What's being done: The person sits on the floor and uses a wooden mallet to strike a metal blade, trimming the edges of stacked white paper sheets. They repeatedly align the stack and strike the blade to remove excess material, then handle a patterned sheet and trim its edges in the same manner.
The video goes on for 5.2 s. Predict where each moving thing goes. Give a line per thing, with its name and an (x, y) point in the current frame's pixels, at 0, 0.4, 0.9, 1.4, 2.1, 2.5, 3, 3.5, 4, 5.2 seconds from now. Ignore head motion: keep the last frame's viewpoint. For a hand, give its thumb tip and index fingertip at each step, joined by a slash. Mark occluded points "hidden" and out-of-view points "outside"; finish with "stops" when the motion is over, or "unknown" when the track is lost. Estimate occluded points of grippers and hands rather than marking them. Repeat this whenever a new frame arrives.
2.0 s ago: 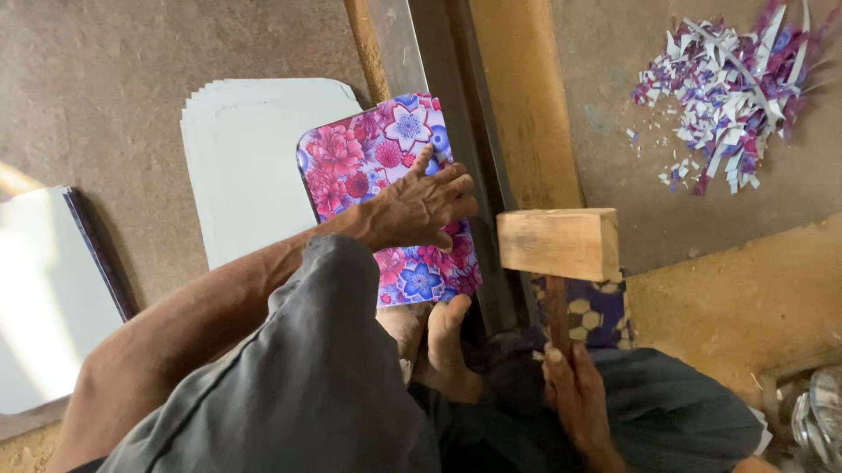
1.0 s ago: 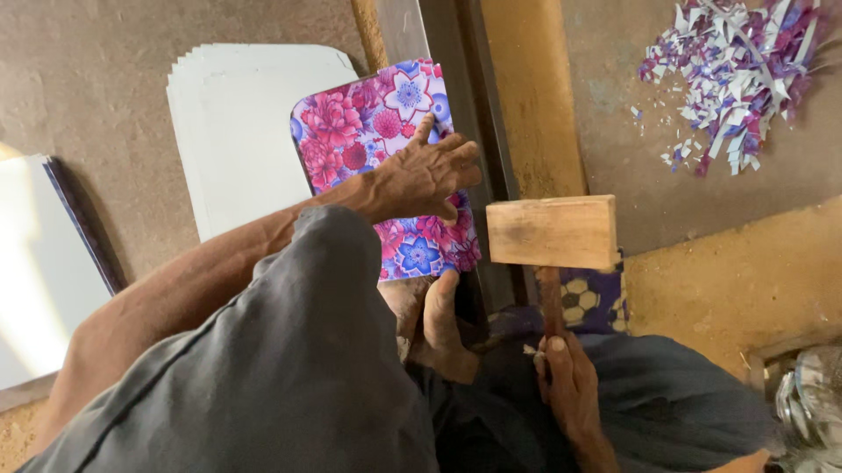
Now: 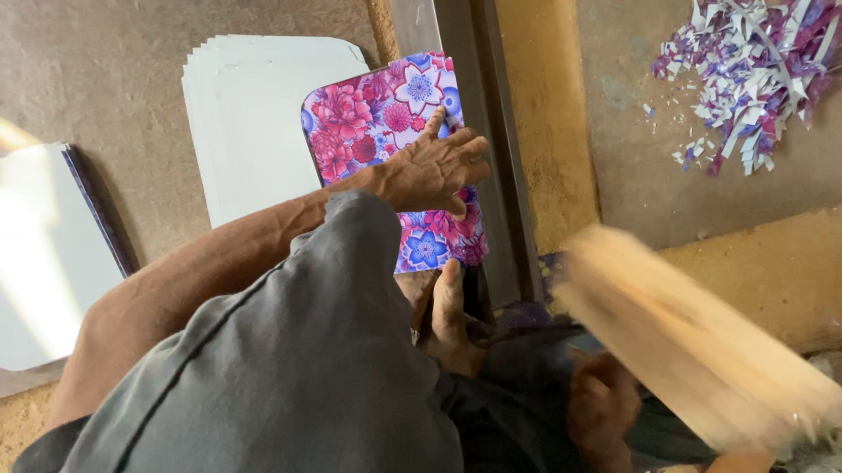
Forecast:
wooden mallet: (684, 352) (644, 321) (530, 279) (638, 325) (520, 126) (528, 126) (808, 164) (599, 88) (769, 336) (539, 256)
floral patterned sheet with white back: (397, 166) (395, 169) (395, 168) (396, 169) (403, 182) (404, 183) (403, 182) (403, 183) (400, 181) (393, 186)
left hand: (462, 218)/(482, 178) (462, 225)/(479, 179) (461, 220)/(479, 182) (465, 220)/(491, 169) (435, 72)/(438, 71) (436, 69)/(436, 71) (435, 71)/(437, 73) (433, 68)/(435, 69) (449, 61)/(431, 65) (444, 64)/(426, 63)
right hand: (591, 359)/(591, 341) (580, 371)/(603, 366) (557, 346)/(566, 355) (521, 298)/(518, 290) (539, 212)/(525, 237) (539, 210)/(527, 237) (655, 250)/(616, 230) (564, 194)/(554, 218) (659, 282)/(638, 263) (536, 360)/(545, 340)

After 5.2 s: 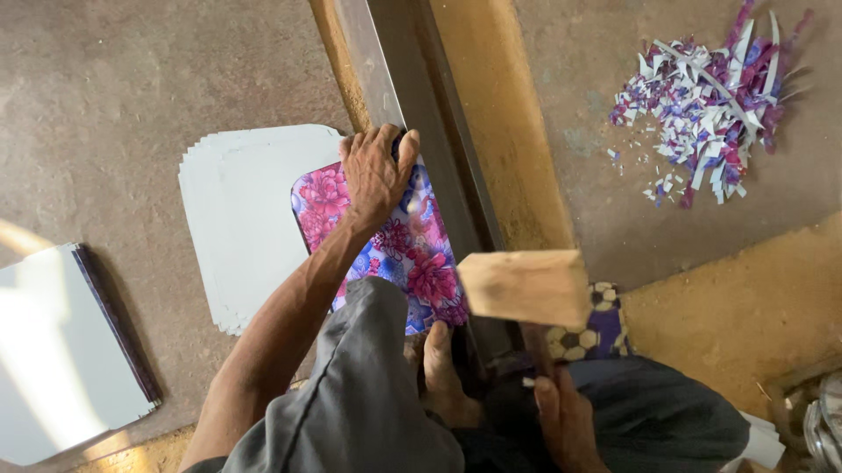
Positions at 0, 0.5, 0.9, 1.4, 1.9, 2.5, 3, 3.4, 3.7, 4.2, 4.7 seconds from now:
wooden mallet: (526, 302) (571, 216) (538, 146) (689, 286) (542, 207) (592, 160) (505, 174) (531, 249) (824, 310) (494, 257) (504, 214)
floral patterned sheet with white back: (379, 250) (381, 246) (380, 244) (379, 244) (380, 244) (380, 246) (380, 245) (364, 197) stops
left hand: (414, 138)/(398, 136) (412, 179)/(395, 147) (409, 181)/(396, 147) (408, 182)/(396, 148) (411, 184)/(399, 149) (413, 182)/(401, 147) (420, 182)/(403, 144) (429, 178)/(407, 134) (408, 167)/(396, 134) stops
right hand: (536, 407)/(541, 388) (550, 310)/(533, 322) (537, 245)/(519, 268) (594, 339)/(566, 338) (541, 278)/(527, 294) (534, 239)/(515, 259) (517, 257)/(508, 281) (533, 331)/(518, 351) (661, 357)/(613, 329) (542, 346)/(536, 346) (519, 292)/(511, 319)

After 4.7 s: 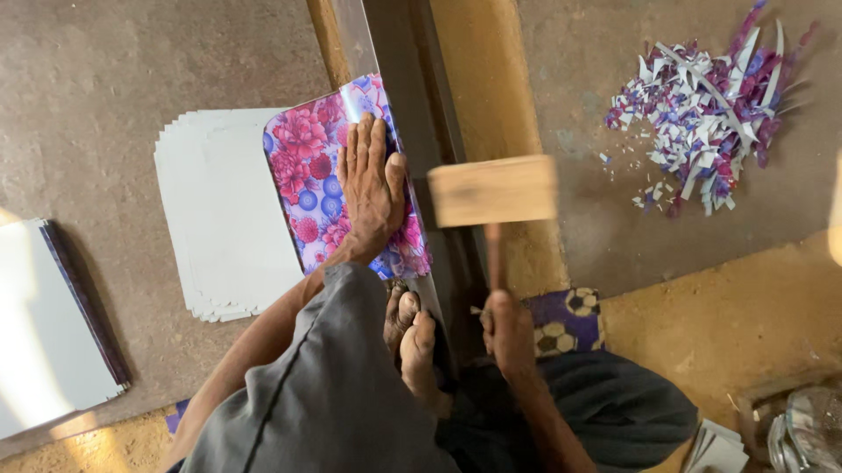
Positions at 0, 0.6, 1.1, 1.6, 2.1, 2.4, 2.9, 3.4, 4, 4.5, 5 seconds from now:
wooden mallet: (492, 212) (483, 260) (617, 210) (487, 160) (474, 244) (478, 290) (474, 290) (593, 338) (517, 310) (544, 332) (517, 312)
floral patterned sheet with white back: (347, 184) (345, 182) (344, 182) (345, 185) (344, 186) (347, 183) (271, 143) (420, 180) (399, 191) stops
left hand: (395, 157)/(377, 120) (393, 159)/(374, 120) (390, 156)/(376, 120) (392, 156)/(377, 120) (403, 183)/(414, 142) (402, 236)/(408, 212) (296, 156)/(288, 139) (431, 262)/(465, 250) (418, 274)/(453, 262) (419, 275)/(452, 264) (424, 273)/(459, 259)
right hand: (502, 291)/(492, 317) (498, 333)/(493, 358) (559, 291)/(527, 298) (493, 240)/(480, 274) (491, 323)/(483, 349) (492, 372)/(482, 399) (489, 371)/(476, 393) (555, 421)/(560, 406) (516, 402)/(498, 419) (534, 419)/(512, 426) (519, 404)/(497, 415)

